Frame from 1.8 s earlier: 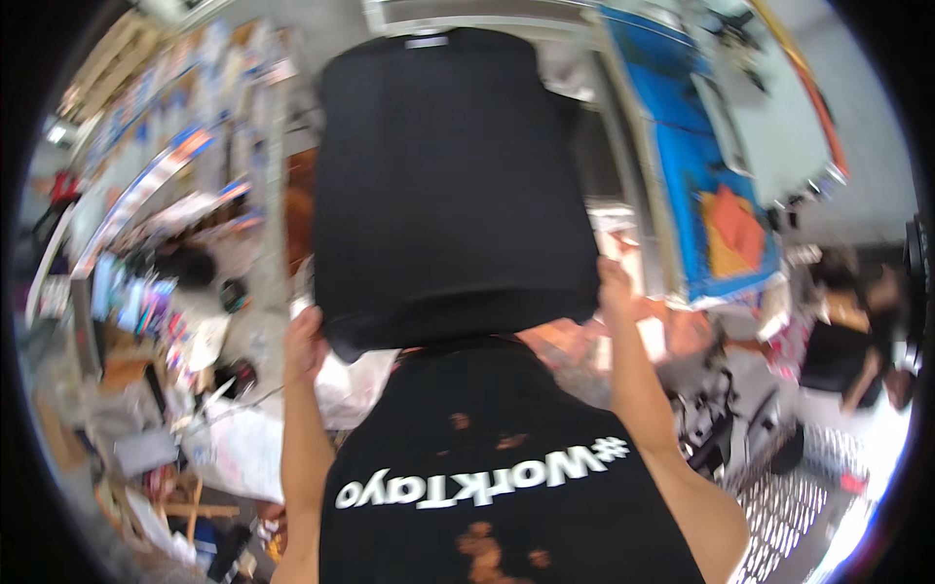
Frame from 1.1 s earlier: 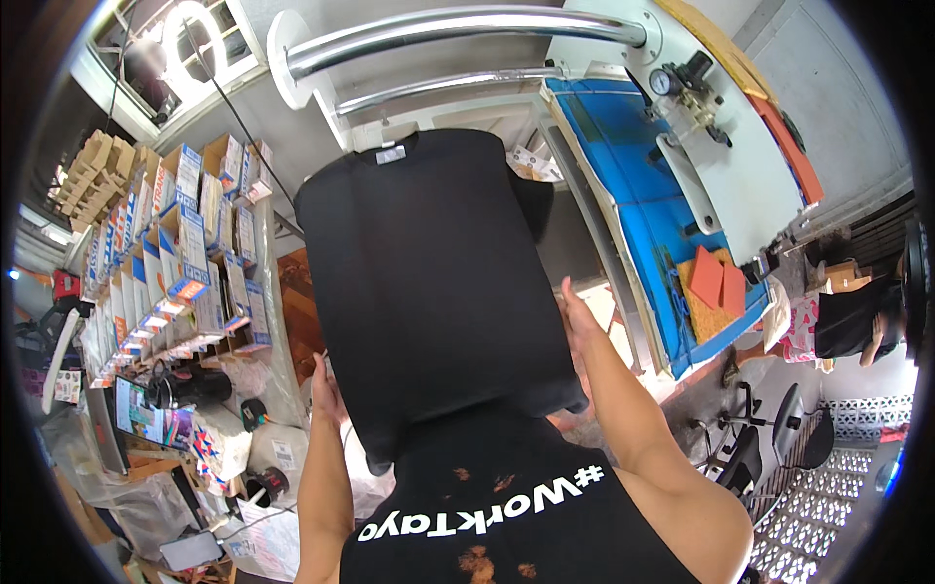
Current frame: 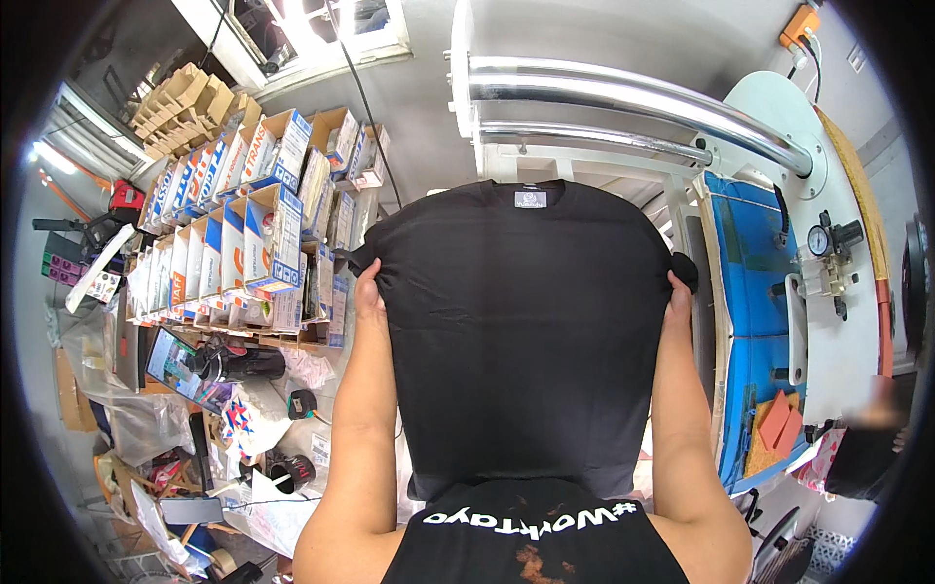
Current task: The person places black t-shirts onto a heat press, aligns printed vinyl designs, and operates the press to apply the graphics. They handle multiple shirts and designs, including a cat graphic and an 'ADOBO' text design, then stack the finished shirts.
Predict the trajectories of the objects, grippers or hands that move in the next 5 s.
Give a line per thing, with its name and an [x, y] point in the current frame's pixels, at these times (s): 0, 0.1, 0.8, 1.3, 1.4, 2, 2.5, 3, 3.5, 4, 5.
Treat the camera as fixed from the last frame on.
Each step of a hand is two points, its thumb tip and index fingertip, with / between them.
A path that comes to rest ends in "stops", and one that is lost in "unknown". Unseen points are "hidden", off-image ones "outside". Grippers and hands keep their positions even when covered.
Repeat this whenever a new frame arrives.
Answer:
noodle cat transfer sheet: [275, 518] [275, 518] [275, 518] [275, 518] [275, 518] [275, 518] [305, 533] [352, 523] [507, 463] [552, 395] [547, 395]
left hand: [379, 258]/[394, 253] [380, 258]/[395, 253] [410, 311]/[438, 326] [418, 428]/[433, 427] [407, 439]/[415, 442] [390, 457]/[391, 456] [376, 522]/[342, 516] outside/[294, 581] [360, 467]/[364, 431] [459, 405]/[461, 387] [470, 445]/[460, 415]
right hand: [668, 268]/[660, 261] [669, 267]/[661, 261] [646, 324]/[636, 329] [642, 424]/[629, 420] [645, 440]/[636, 429] [665, 408]/[662, 406] [576, 404]/[587, 377] [558, 435]/[559, 417] [642, 402]/[624, 392] [602, 422]/[621, 397] [584, 446]/[606, 416]

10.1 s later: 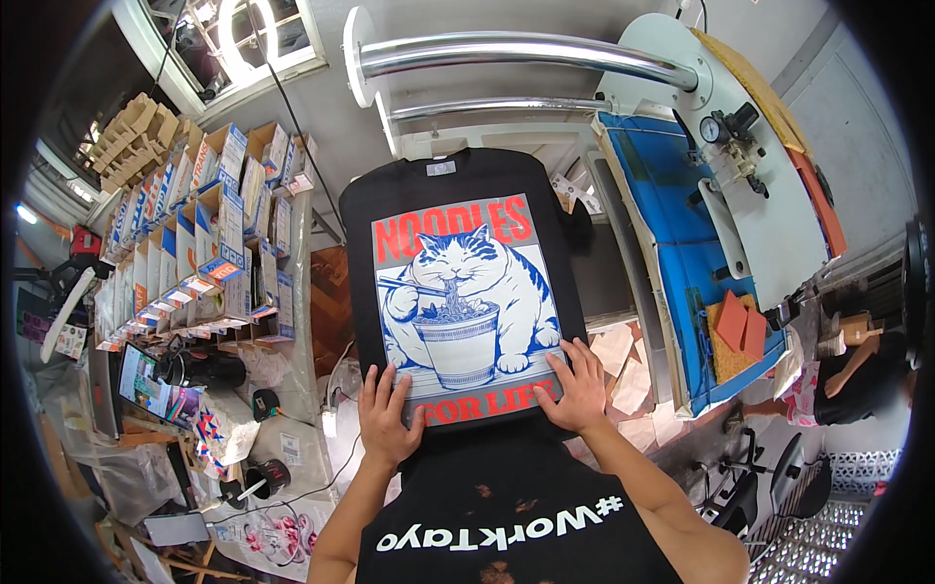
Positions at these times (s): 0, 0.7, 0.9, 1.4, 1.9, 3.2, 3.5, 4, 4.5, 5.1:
plain black t-shirt: [465, 292] [465, 292] [465, 292] [466, 302] [465, 301] [463, 298] [463, 298] [463, 298] [473, 309] [469, 314]
right hand: [541, 388]/[552, 356] [541, 388]/[552, 358] [545, 365]/[556, 345] [570, 245]/[560, 246] [585, 248]/[594, 222] [547, 351]/[549, 331] [545, 352]/[549, 333] [547, 352]/[551, 333] [593, 343]/[581, 346] [622, 349]/[614, 349]

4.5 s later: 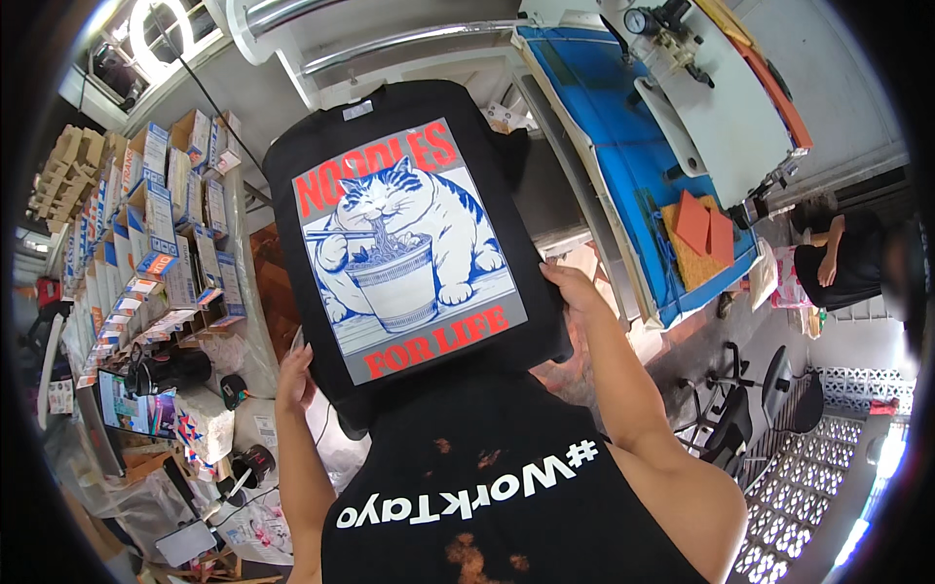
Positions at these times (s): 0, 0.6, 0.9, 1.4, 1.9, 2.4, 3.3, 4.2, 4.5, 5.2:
left hand: [302, 341]/[318, 335] [290, 366]/[293, 361] [287, 369]/[290, 364] [323, 362]/[316, 352] [354, 363]/[346, 350] [353, 363]/[347, 352] [289, 369]/[290, 363] [257, 234]/[293, 224] [222, 245]/[242, 230] [213, 243]/[227, 225]
right hand: [545, 263]/[533, 268] [577, 265]/[568, 267] [574, 261]/[565, 264] [542, 288]/[546, 276] [509, 320]/[510, 304] [509, 320]/[510, 305] [575, 268]/[567, 270] [504, 142]/[479, 154] [533, 131]/[520, 128] [552, 126]/[534, 122]

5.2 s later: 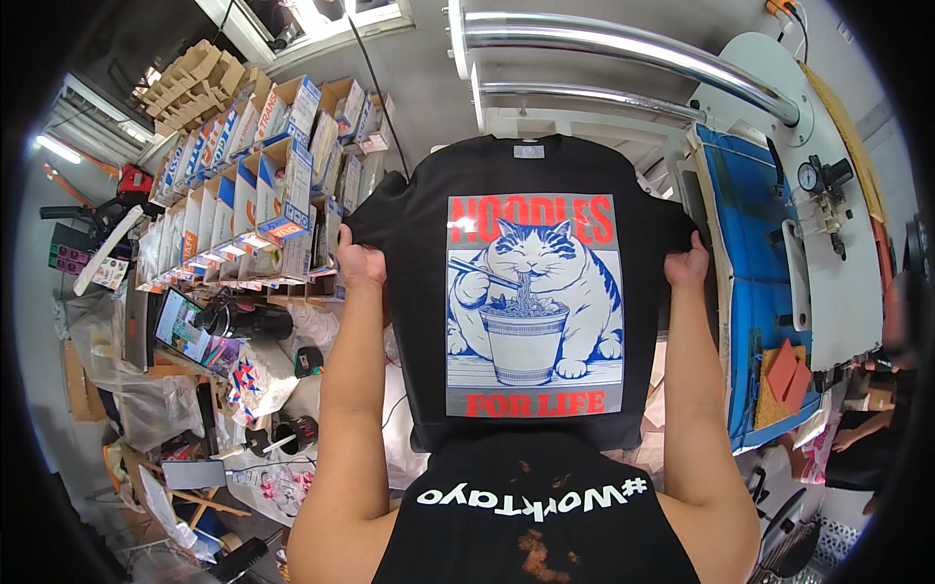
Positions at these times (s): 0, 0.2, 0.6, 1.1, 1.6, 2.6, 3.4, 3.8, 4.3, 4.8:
sliding heat press head with blue platen: [792, 263] [792, 263] [792, 263] [792, 263] [792, 263] [788, 262] [733, 289] [644, 329] [559, 372] [604, 416]
left hand: [341, 222]/[360, 210] [338, 227]/[356, 214] [342, 238]/[356, 228] [400, 256]/[408, 261] [386, 266]/[383, 250] [457, 384]/[453, 372] [461, 378]/[453, 361] [447, 345]/[445, 333] [362, 388]/[364, 387] [471, 459]/[464, 465]
right hand: [694, 227]/[678, 217] [693, 225]/[677, 214] [689, 226]/[674, 213] [645, 252]/[637, 255] [662, 263]/[662, 250] [835, 350]/[831, 352] [739, 375]/[762, 371] [629, 412]/[736, 394] [525, 419]/[619, 401] [542, 481]/[565, 463]

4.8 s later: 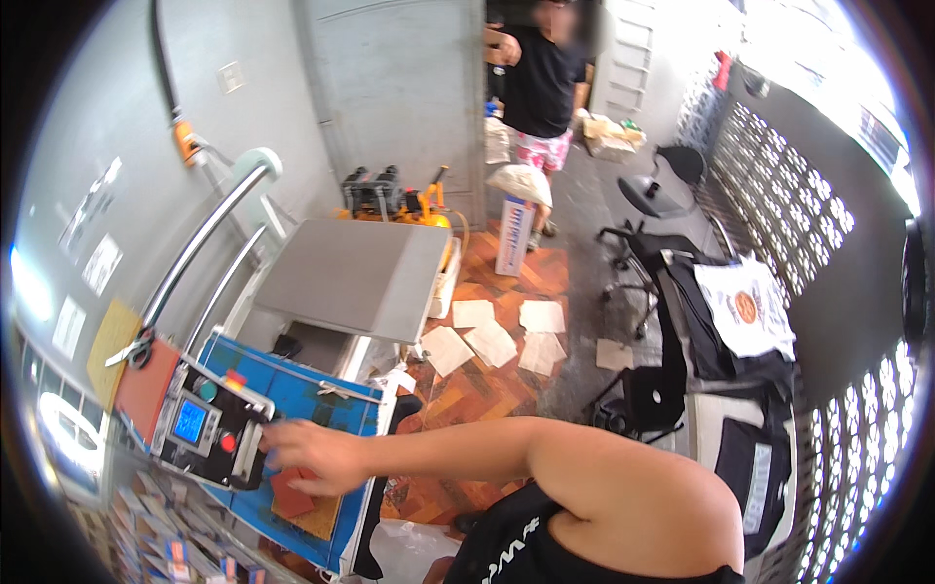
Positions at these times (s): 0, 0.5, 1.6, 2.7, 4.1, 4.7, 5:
black ADOBO t-shirt: [752, 482] [752, 482] [752, 482] [752, 482] [747, 445] [664, 391] [636, 428]
ADOBO transfer backing film: [757, 488] [757, 488] [746, 482] [820, 553] [551, 386] hidden hidden
left hand: [446, 541]/[451, 548] [492, 484]/[492, 490] [554, 435]/[555, 435] [699, 433]/[706, 431] [513, 395]/[510, 392] [476, 576]/[465, 575] [447, 565]/[469, 555]
right hand: [310, 487]/[283, 465] [711, 409]/[723, 408] [739, 454]/[740, 451] [827, 532]/[830, 532] [746, 445]/[747, 446] [632, 371]/[626, 368] [604, 406]/[597, 400]

